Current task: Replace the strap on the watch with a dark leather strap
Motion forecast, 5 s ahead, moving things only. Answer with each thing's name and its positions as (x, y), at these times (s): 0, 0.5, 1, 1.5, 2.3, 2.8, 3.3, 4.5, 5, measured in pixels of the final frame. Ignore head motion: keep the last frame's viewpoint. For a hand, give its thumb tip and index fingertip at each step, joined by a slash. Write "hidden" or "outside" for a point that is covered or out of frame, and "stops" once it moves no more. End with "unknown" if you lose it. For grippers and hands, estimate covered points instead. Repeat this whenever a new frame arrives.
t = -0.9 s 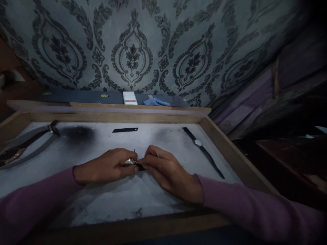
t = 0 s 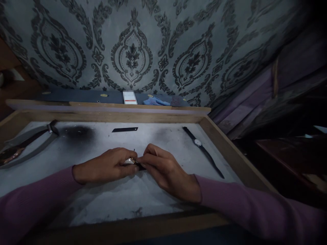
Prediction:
metal watch with white dial: (130, 161) (130, 162) (130, 164) (130, 163) (123, 144) (125, 149) (126, 149) (128, 153) (128, 154)
dark brown leather strap: (142, 167) (142, 168) (144, 167) (142, 167) (144, 181) (150, 177) (150, 177) (151, 180) (153, 180)
left hand: (139, 169)/(136, 173) (140, 168)/(133, 174) (141, 170)/(133, 175) (142, 168)/(133, 174) (138, 152)/(125, 156) (137, 156)/(126, 158) (133, 155)/(132, 156) (134, 160)/(132, 155) (134, 162)/(136, 159)
right hand: (144, 163)/(137, 168) (148, 163)/(139, 170) (143, 166)/(144, 173) (146, 163)/(145, 171) (144, 172)/(143, 177) (150, 159)/(144, 165) (150, 155)/(140, 156) (153, 185)/(150, 176) (153, 184)/(153, 181)

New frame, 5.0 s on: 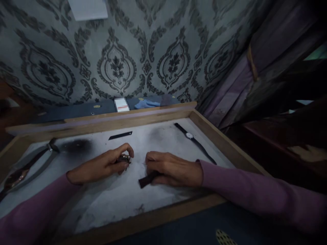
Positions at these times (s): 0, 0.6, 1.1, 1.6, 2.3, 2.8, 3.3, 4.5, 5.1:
metal watch with white dial: (124, 159) (127, 169) (124, 162) (123, 162) (123, 164) (120, 163) (120, 164) (122, 167) (122, 166)
dark brown leather strap: (149, 179) (149, 172) (153, 169) (157, 171) (158, 168) (149, 163) (146, 166) (143, 167) (137, 166)
left hand: (130, 166)/(132, 162) (137, 178)/(133, 181) (139, 169)/(132, 170) (137, 169)/(133, 168) (132, 169)/(128, 175) (126, 169)/(120, 170) (126, 173)/(119, 173) (125, 173)/(119, 177) (125, 174)/(121, 178)
right hand: (152, 183)/(151, 180) (147, 174)/(151, 173) (144, 168)/(135, 163) (142, 164)/(135, 158) (144, 159)/(136, 154) (135, 157)/(127, 156) (135, 162)/(125, 161) (139, 165)/(125, 166) (139, 165)/(124, 167)

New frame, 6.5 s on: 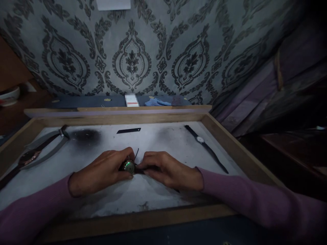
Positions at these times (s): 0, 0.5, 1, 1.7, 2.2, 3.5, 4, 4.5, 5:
dark brown leather strap: (142, 170) (139, 173) (138, 174) (137, 175) (137, 176) (153, 179) stops
thin silver spring bar tool: hidden hidden hidden hidden hidden (173, 166) (172, 156) (179, 167) (152, 171)
left hand: (130, 173)/(130, 167) (129, 173)/(128, 172) (129, 174)/(131, 172) (129, 175)/(135, 170) (129, 174)/(133, 176) (131, 177)/(131, 181) (132, 176)/(128, 182) stops
right hand: (145, 171)/(134, 174) (144, 174)/(135, 177) (142, 176)/(134, 178) (141, 177)/(133, 177) (141, 176)/(132, 178) (174, 164)/(175, 166) (169, 156)/(160, 148) (167, 159)/(162, 155) (151, 171)/(151, 173)

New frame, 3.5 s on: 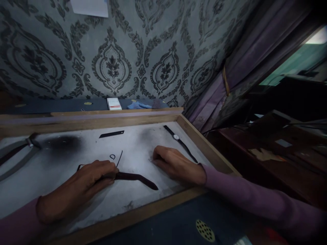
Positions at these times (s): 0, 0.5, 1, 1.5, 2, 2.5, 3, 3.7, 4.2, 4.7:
dark brown leather strap: (138, 178) (138, 178) (138, 178) (138, 178) (138, 178) (128, 177) (125, 177) (137, 177) stops
thin silver spring bar tool: (152, 161) (148, 152) (153, 160) (131, 167) (121, 169) (122, 172) (120, 174) (132, 160) stops
black utility knife blade: (112, 134) (112, 134) (112, 134) (112, 134) (112, 134) (112, 134) (112, 134) (111, 134) (114, 134) (124, 145)
left hand: (115, 179)/(115, 184) (115, 178)/(112, 185) (115, 178)/(112, 184) (113, 178)/(111, 184) (112, 178)/(110, 183) (112, 178)/(110, 183) (112, 178)/(111, 183) (112, 178)/(110, 183) stops
right hand: (155, 160)/(156, 163) (148, 153)/(141, 147) (147, 156)/(143, 153) (133, 170)/(134, 171) (126, 170)/(128, 172) (133, 171)/(132, 175) (129, 173)/(130, 178) (121, 140)/(121, 138) (118, 137)/(118, 135) (130, 147)/(126, 147)

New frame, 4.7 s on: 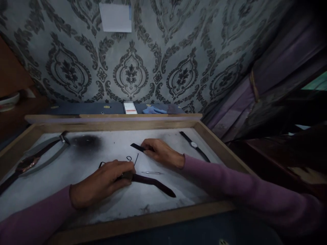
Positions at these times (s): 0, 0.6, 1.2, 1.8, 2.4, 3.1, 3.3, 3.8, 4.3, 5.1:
metal watch with white dial: (127, 176) (127, 176) (127, 176) (127, 174) (126, 171) (126, 172) (125, 173) (124, 173) stops
dark brown leather strap: (155, 182) (155, 182) (145, 182) (140, 179) (139, 175) (137, 177) stops
thin silver spring bar tool: (152, 173) (150, 177) (142, 176) (138, 182) (138, 182) (138, 182) (138, 182) (136, 179) (138, 174) (140, 175)
left hand: (131, 180)/(126, 184) (130, 180)/(129, 184) (131, 180)/(130, 184) (132, 179)/(133, 177) (130, 176)/(128, 176) (132, 177)/(131, 180) (132, 178)/(131, 182) (132, 177)/(127, 183) (129, 177)/(126, 181) (129, 177)/(125, 181)
right hand: (147, 151)/(142, 151) (157, 174)/(157, 179) (150, 177)/(149, 181) (145, 181)/(147, 188) (145, 179)/(145, 184) (143, 180)/(143, 184) (142, 181)/(141, 184) (140, 178)/(141, 182) (142, 173)/(142, 179) (141, 173)/(144, 182)

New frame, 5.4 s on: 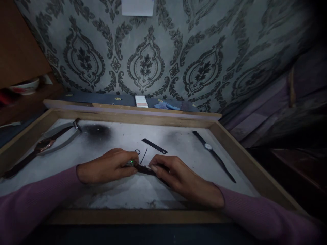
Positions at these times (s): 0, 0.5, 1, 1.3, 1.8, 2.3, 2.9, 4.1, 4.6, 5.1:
dark brown leather strap: (147, 171) (147, 171) (147, 171) (147, 171) (147, 171) (147, 171) (147, 171) (147, 171) (143, 168) (156, 169)
thin silver spring bar tool: (150, 168) (149, 166) (149, 167) (148, 168) (147, 168) (146, 168) (146, 166) (147, 159) (148, 158) (148, 156)
right hand: (151, 168)/(153, 176) (152, 166)/(156, 175) (151, 168)/(146, 171) (150, 170)/(142, 170) (151, 171)/(145, 175) (148, 170)/(145, 173) (147, 169)/(139, 174) (152, 161)/(141, 161) (148, 169)/(141, 166) (156, 151)/(154, 149)

